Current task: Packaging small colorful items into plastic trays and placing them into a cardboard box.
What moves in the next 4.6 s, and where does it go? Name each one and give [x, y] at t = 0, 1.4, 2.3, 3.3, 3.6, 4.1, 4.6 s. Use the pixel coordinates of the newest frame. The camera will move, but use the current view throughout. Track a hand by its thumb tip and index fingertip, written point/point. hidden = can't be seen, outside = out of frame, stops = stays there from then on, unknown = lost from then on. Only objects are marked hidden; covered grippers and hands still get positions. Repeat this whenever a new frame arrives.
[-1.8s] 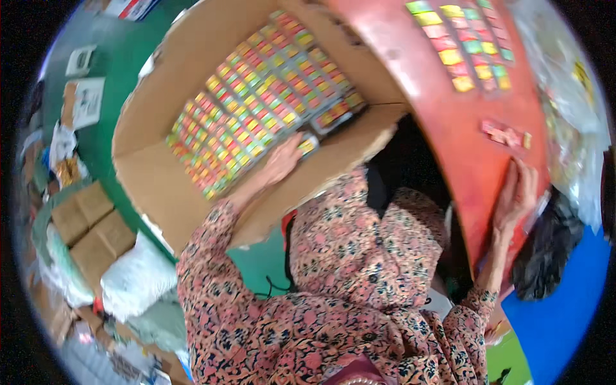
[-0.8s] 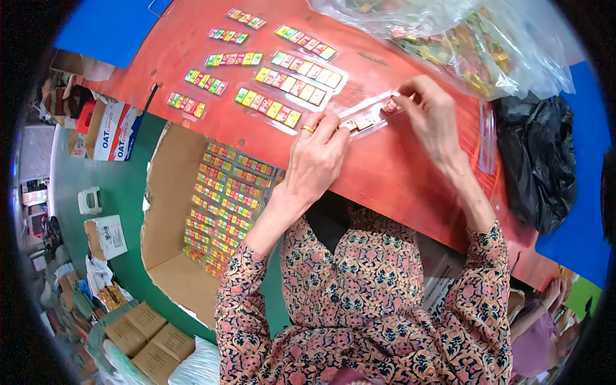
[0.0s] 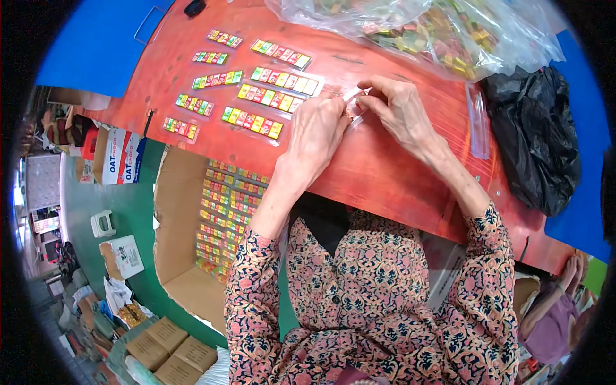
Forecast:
left hand: [344, 117]/[338, 114] [347, 122]/[349, 109] [342, 125]/[346, 116] [332, 115]/[331, 107] [312, 133]/[313, 122] [338, 129]/[332, 123] [339, 125]/[339, 116]
right hand: [367, 95]/[367, 85] [370, 97]/[370, 92] [377, 106]/[381, 98] [359, 107]/[366, 104] [359, 110]/[363, 105] unknown

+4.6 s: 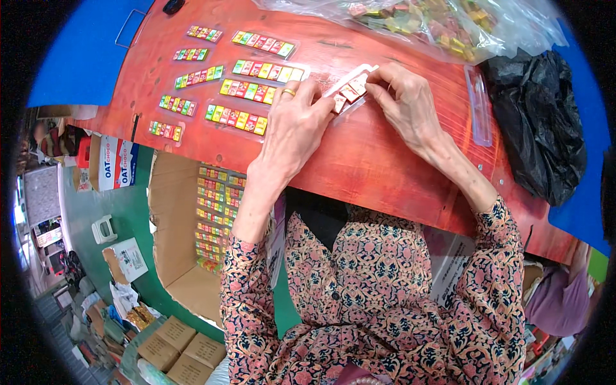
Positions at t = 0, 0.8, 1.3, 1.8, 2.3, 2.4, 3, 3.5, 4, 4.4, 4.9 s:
clear plastic tray: [345, 97] [335, 105] [335, 103] [334, 102] [336, 99] [340, 98] [342, 107] [334, 102] stops
small red block: hidden hidden hidden [332, 121] [348, 125] [352, 122] [374, 119] stops
small red block: [338, 103] [325, 120] [327, 114] [330, 107] [330, 107] [331, 109] [341, 117] [334, 117] [335, 122] hidden hidden
small red block: [348, 93] hidden hidden [338, 97] stops
left hand: [330, 113]/[329, 104] [322, 127]/[313, 119] [332, 129]/[321, 122] [324, 126]/[320, 121] [338, 124]/[339, 115] [336, 120]/[338, 111] [339, 126]/[332, 117] [345, 139]/[338, 123] [349, 142]/[341, 125] [357, 142]/[345, 118] [353, 135]/[343, 129]
right hand: [372, 86]/[374, 79] [343, 105]/[344, 95] [341, 105]/[343, 97] [349, 97]/[341, 87] [351, 130]/[347, 117] [357, 128]/[354, 117] [384, 85]/[382, 72] [411, 11]/[411, 3] outside outside outside

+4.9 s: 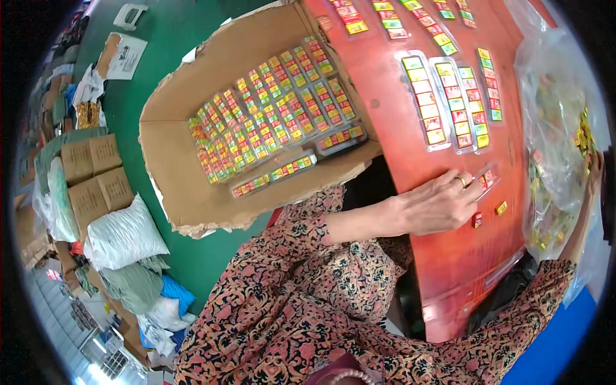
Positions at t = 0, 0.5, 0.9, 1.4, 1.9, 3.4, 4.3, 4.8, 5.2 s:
clear plastic tray: [482, 185] [482, 185] [482, 185] [482, 185] [482, 185] [464, 175] stops
small red block: hidden hidden hidden hidden [470, 191] [454, 187] stops
small green block: hidden hidden [489, 209] [473, 219] [508, 209] hidden [480, 194] [470, 197] [490, 219]
left hand: [456, 209]/[457, 200] [501, 218]/[491, 206] [486, 168]/[504, 197] [480, 182]/[491, 200] [446, 185]/[454, 177] [448, 192]/[449, 178] [453, 176]/[455, 175] [446, 193]/[452, 182] [452, 195]/[450, 182]
right hand: [591, 148]/[590, 145] [584, 172]/[584, 160] [499, 219]/[498, 205] [477, 226]/[481, 214] [514, 212]/[516, 206] [471, 183]/[473, 175] [475, 203]/[483, 196] [473, 202]/[479, 188] [491, 221]/[494, 216]

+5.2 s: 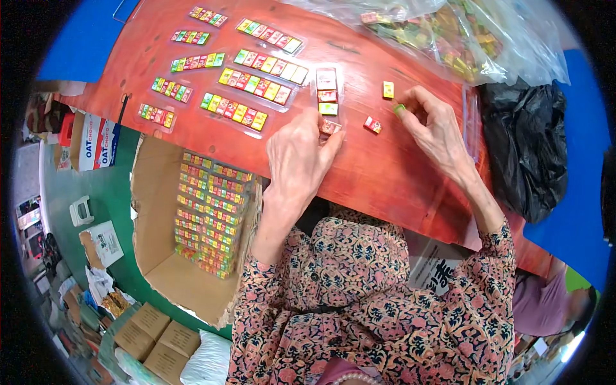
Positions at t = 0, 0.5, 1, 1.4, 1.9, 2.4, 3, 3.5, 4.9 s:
small red block: [372, 124] [371, 125] [370, 129] [370, 129] [370, 131] [334, 130] [341, 140] [335, 142] [333, 133]
small red block: [330, 127] [337, 124] [336, 123] [334, 121] [331, 104] stops
small green block: [399, 110] [386, 136] [384, 136] [385, 137] [388, 134] [375, 127] [358, 119] [336, 129] [333, 121]
left hand: [336, 134]/[320, 129] [337, 132]/[329, 125] [341, 130]/[329, 123] [336, 133]/[324, 125] [326, 127]/[319, 115] [325, 141]/[318, 129] [335, 146]/[331, 134] [335, 148]/[323, 143] [326, 143]/[322, 140]
right hand: [401, 111]/[403, 104] [375, 142]/[376, 118] [375, 138]/[376, 125] [374, 139]/[377, 126] [378, 139]/[376, 126] [344, 138]/[344, 127] [356, 131]/[357, 111] [347, 135]/[348, 120] [339, 135]/[341, 117]

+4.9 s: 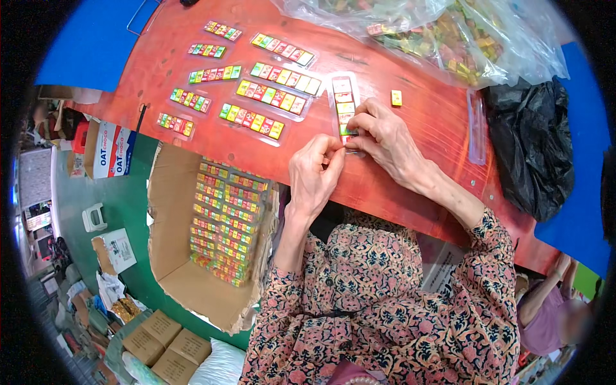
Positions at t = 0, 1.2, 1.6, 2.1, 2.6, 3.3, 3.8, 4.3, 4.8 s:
small yellow block: [396, 98] [351, 145] [345, 144] [348, 144] [348, 144] [348, 144] [354, 144] [347, 141] [347, 138]
small red block: hidden hidden hidden [314, 163] [323, 167] [350, 159] [388, 108] stops
left hand: [341, 150]/[337, 147] [339, 146]/[334, 144] [335, 146]/[334, 144] [301, 133]/[319, 126] [287, 139]/[329, 124] [338, 154]/[344, 144] [348, 154]/[345, 139] [347, 151]/[338, 137] [345, 152]/[339, 133]
right hand: [354, 143]/[355, 125] [359, 152]/[362, 137] [355, 148]/[355, 139] [361, 143]/[358, 131] [341, 174]/[331, 160] [362, 157]/[358, 150] [393, 120]/[395, 111] [362, 151]/[361, 136] [355, 146]/[359, 141]

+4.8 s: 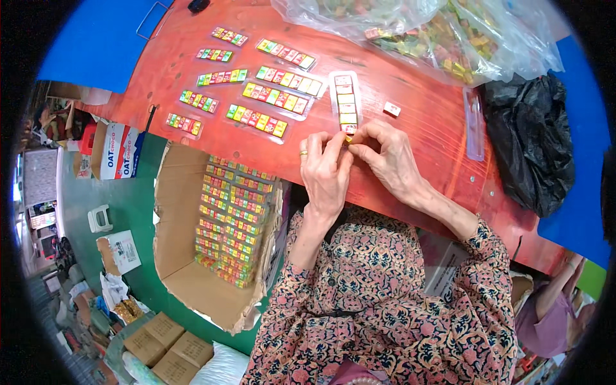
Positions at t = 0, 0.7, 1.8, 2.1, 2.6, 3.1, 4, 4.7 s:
clear plastic tray: [346, 109] [347, 109] [348, 107] [346, 101] [359, 102] [353, 104] [356, 95] [360, 96]
small yellow block: [348, 139] [358, 137] [351, 137] [353, 130] [369, 125] [360, 125] [365, 118] [368, 120]
left hand: [346, 152]/[340, 133] [341, 149]/[343, 140] [348, 152]/[341, 142] [347, 151]/[342, 138] [210, 228]/[208, 222] [265, 239]/[267, 241] [272, 234]/[276, 232] [279, 229]/[279, 236]
right hand: [356, 146]/[360, 141] [361, 146]/[358, 137] [358, 137]/[359, 130] [356, 138]/[356, 133] [378, 136]/[372, 117] [355, 128]/[358, 102] [366, 123]/[363, 105] [372, 124]/[364, 108]

